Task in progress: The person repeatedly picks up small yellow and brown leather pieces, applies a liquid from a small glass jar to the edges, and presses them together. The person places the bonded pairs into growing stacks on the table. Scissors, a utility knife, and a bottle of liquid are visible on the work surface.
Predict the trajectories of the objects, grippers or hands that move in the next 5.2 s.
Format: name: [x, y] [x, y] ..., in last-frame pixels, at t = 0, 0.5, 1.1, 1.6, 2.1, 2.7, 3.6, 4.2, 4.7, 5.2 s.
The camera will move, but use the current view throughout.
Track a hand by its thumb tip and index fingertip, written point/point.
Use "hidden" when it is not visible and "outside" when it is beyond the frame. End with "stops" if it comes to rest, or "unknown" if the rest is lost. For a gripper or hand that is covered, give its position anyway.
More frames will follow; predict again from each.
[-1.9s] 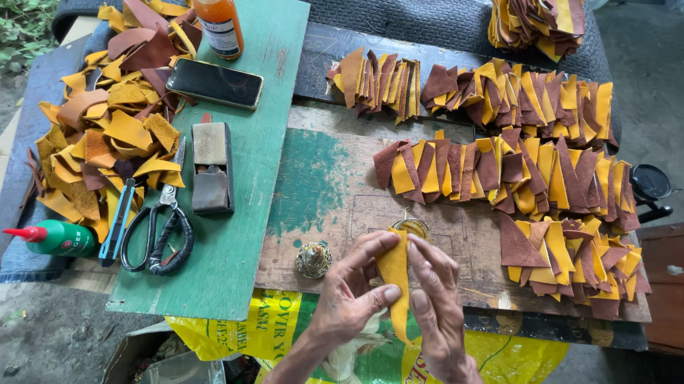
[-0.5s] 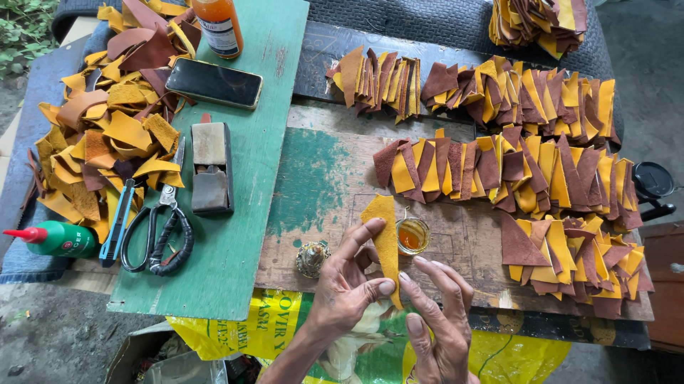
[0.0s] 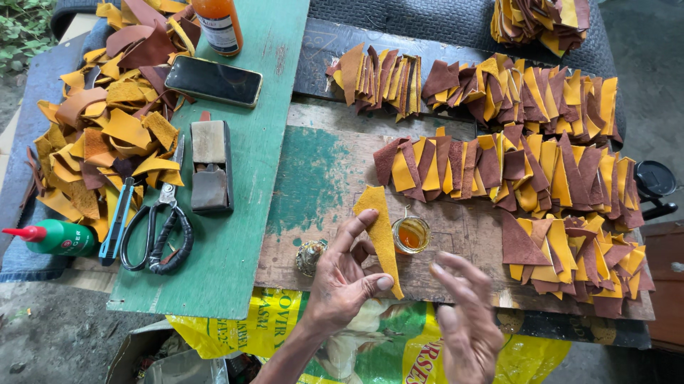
tapered yellow leather piece: [378, 235] [375, 226] [371, 222] [365, 175] [356, 70] [363, 82] [354, 68] stops
dark brown triangular leather piece: [519, 244] [519, 244] [519, 244] [519, 244] [519, 244] [519, 244] [519, 244] [519, 244] [510, 239] [435, 282]
left hand: [394, 282]/[376, 213] [393, 271]/[371, 206] [392, 267]/[364, 204] [373, 214]/[357, 165] [354, 87]/[356, 58] [352, 97]/[360, 69] [338, 129]/[339, 96] [327, 219]/[326, 182] [367, 254]/[370, 235] [434, 292]/[437, 259]
right hand: [442, 307]/[440, 269] [403, 314]/[404, 277] [399, 304]/[406, 275] [415, 284]/[411, 263] [428, 262]/[427, 251] [429, 258]/[428, 257] [553, 226]/[577, 190] [518, 242]/[546, 191] [516, 241]/[559, 203] [458, 274]/[484, 241]

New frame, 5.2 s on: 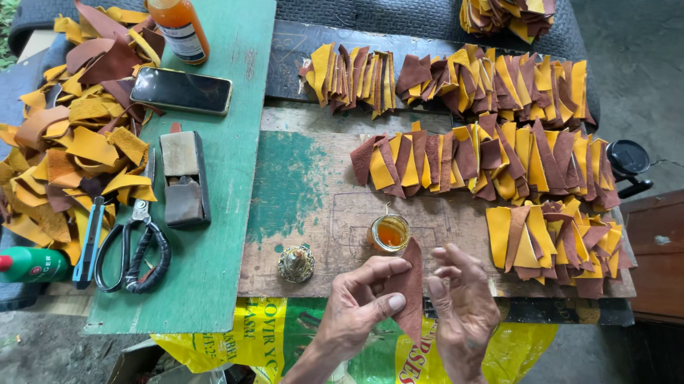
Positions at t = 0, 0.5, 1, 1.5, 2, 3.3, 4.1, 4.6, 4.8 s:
dark brown triangular leather piece: [407, 290] [403, 293] [398, 292] [381, 275] [363, 261] [351, 251] [320, 94] [322, 75] [322, 80]
left hand: [404, 303]/[407, 267] [398, 311]/[406, 269] [396, 307]/[400, 264] [382, 290]/[381, 246] [376, 287]/[361, 228] [361, 272]/[346, 223] [323, 114]/[313, 84] [315, 85]/[320, 64] [318, 88]/[327, 68]
right hand: [428, 281]/[451, 246] [420, 282]/[421, 254] [418, 292]/[418, 251] [408, 317]/[401, 274] [387, 323]/[394, 292] [373, 317]/[375, 269] [437, 255]/[433, 229] [448, 267]/[444, 244] [445, 266]/[443, 242]

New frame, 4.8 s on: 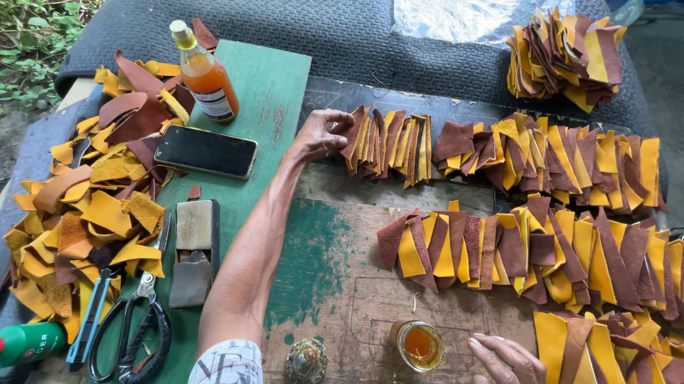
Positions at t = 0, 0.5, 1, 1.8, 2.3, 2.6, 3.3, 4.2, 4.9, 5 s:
long yellow leather strip: [549, 343] [549, 343] [549, 343] outside [374, 380] [379, 383] outside outside [377, 382] [376, 381]
left hand: [344, 142]/[355, 121] [344, 145]/[349, 117] [322, 154]/[329, 129] outside outside outside outside outside/[376, 378] outside/[367, 363] outside/[365, 360]
right hand: [475, 372]/[475, 341] [600, 345]/[629, 315] [568, 318]/[583, 271] outside/[435, 348] [447, 381]/[425, 368] [444, 375]/[418, 368] outside/[410, 376] outside outside outside

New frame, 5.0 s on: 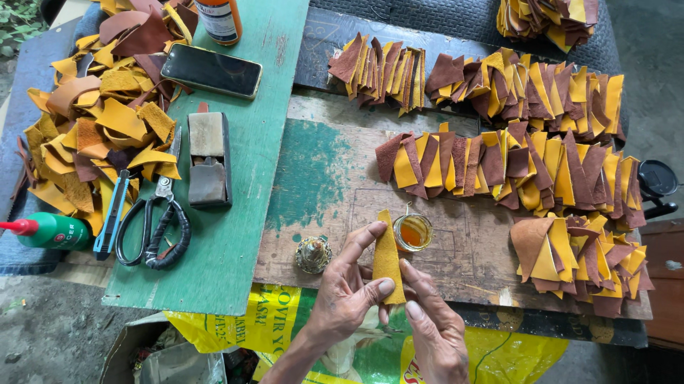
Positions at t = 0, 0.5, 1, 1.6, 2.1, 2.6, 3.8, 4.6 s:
long yellow leather strip: [387, 259] [376, 242] [375, 185] [342, 82] [357, 67] [357, 64] [349, 60] [349, 60]
tan triangular leather piece: [529, 243] [529, 243] [529, 243] [529, 243] [529, 243] [529, 243] [529, 243] [521, 230]
left hand: [394, 284]/[384, 225] [385, 265]/[363, 209] [388, 198]/[352, 153] [344, 90]/[324, 57] [348, 73]/[361, 54] [352, 78]/[359, 52] [337, 186]/[338, 159] [354, 218]/[354, 194]
right hand: [412, 310]/[406, 269] [406, 307]/[406, 273] [424, 242]/[436, 204] [428, 194]/[463, 152] [456, 239]/[489, 209] [483, 251]/[513, 223] [549, 224]/[594, 184] [545, 218]/[580, 190]

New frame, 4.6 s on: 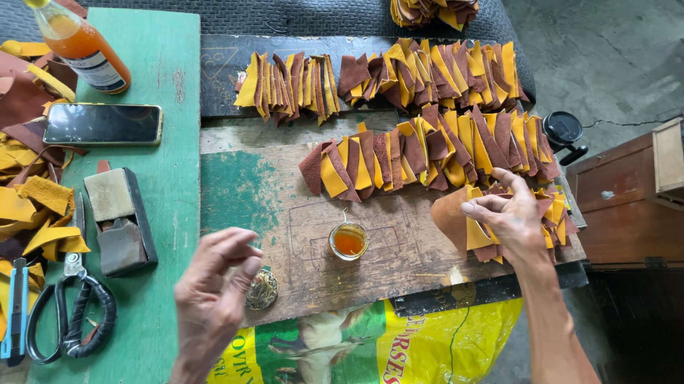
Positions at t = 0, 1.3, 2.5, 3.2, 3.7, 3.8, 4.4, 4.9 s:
tan triangular leather piece: [451, 218] [317, 288] [334, 294] [326, 273] [323, 267] [317, 261] [304, 254] [289, 249]
left hand: [260, 262]/[254, 236] [312, 295]/[309, 261] [326, 315]/[326, 264] [326, 295]/[318, 253] [332, 306]/[315, 249] [327, 299]/[310, 244] [324, 296]/[291, 235] [313, 287]/[276, 233]
right hand: [464, 206]/[492, 170] [374, 267]/[351, 257] [350, 295]/[343, 259] [368, 312]/[366, 281] [358, 312]/[351, 267] [354, 321]/[347, 277] [337, 328]/[335, 287] [332, 338]/[331, 311]

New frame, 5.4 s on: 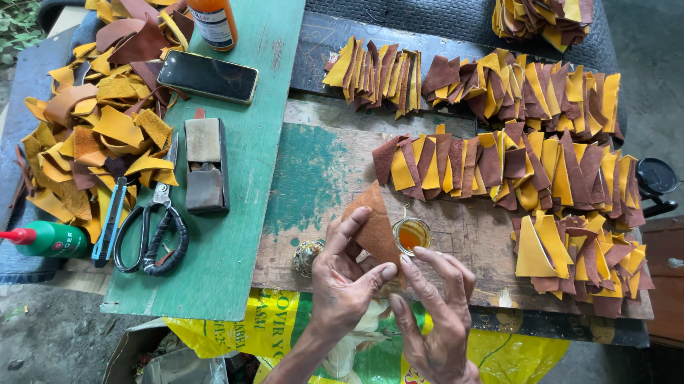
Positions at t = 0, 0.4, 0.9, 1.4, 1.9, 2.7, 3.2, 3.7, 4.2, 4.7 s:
tan triangular leather piece: [374, 227] [351, 211] [332, 67] [348, 70] [354, 67] [341, 70] stops
yellow wedge-shaped leather piece: [531, 254] [531, 254] [531, 254] [531, 254] [531, 254] [531, 254] [521, 243] [438, 279] [363, 285] [376, 288]
left hand: [395, 268]/[368, 209] [382, 246]/[349, 201] [328, 80]/[324, 53] [338, 81]/[341, 59] [338, 82]/[345, 66] [333, 97]/[338, 79] [330, 155]/[333, 132] [425, 276]/[441, 261] [362, 275]/[374, 253] [373, 280]/[384, 251]
right hand: [391, 297]/[404, 260] [383, 293]/[399, 255] [440, 279]/[455, 255] [471, 291]/[460, 270] [458, 292]/[462, 267] [554, 251]/[581, 205] [542, 252]/[584, 214] [460, 267]/[466, 222] [439, 256]/[409, 239] [445, 257]/[419, 250]

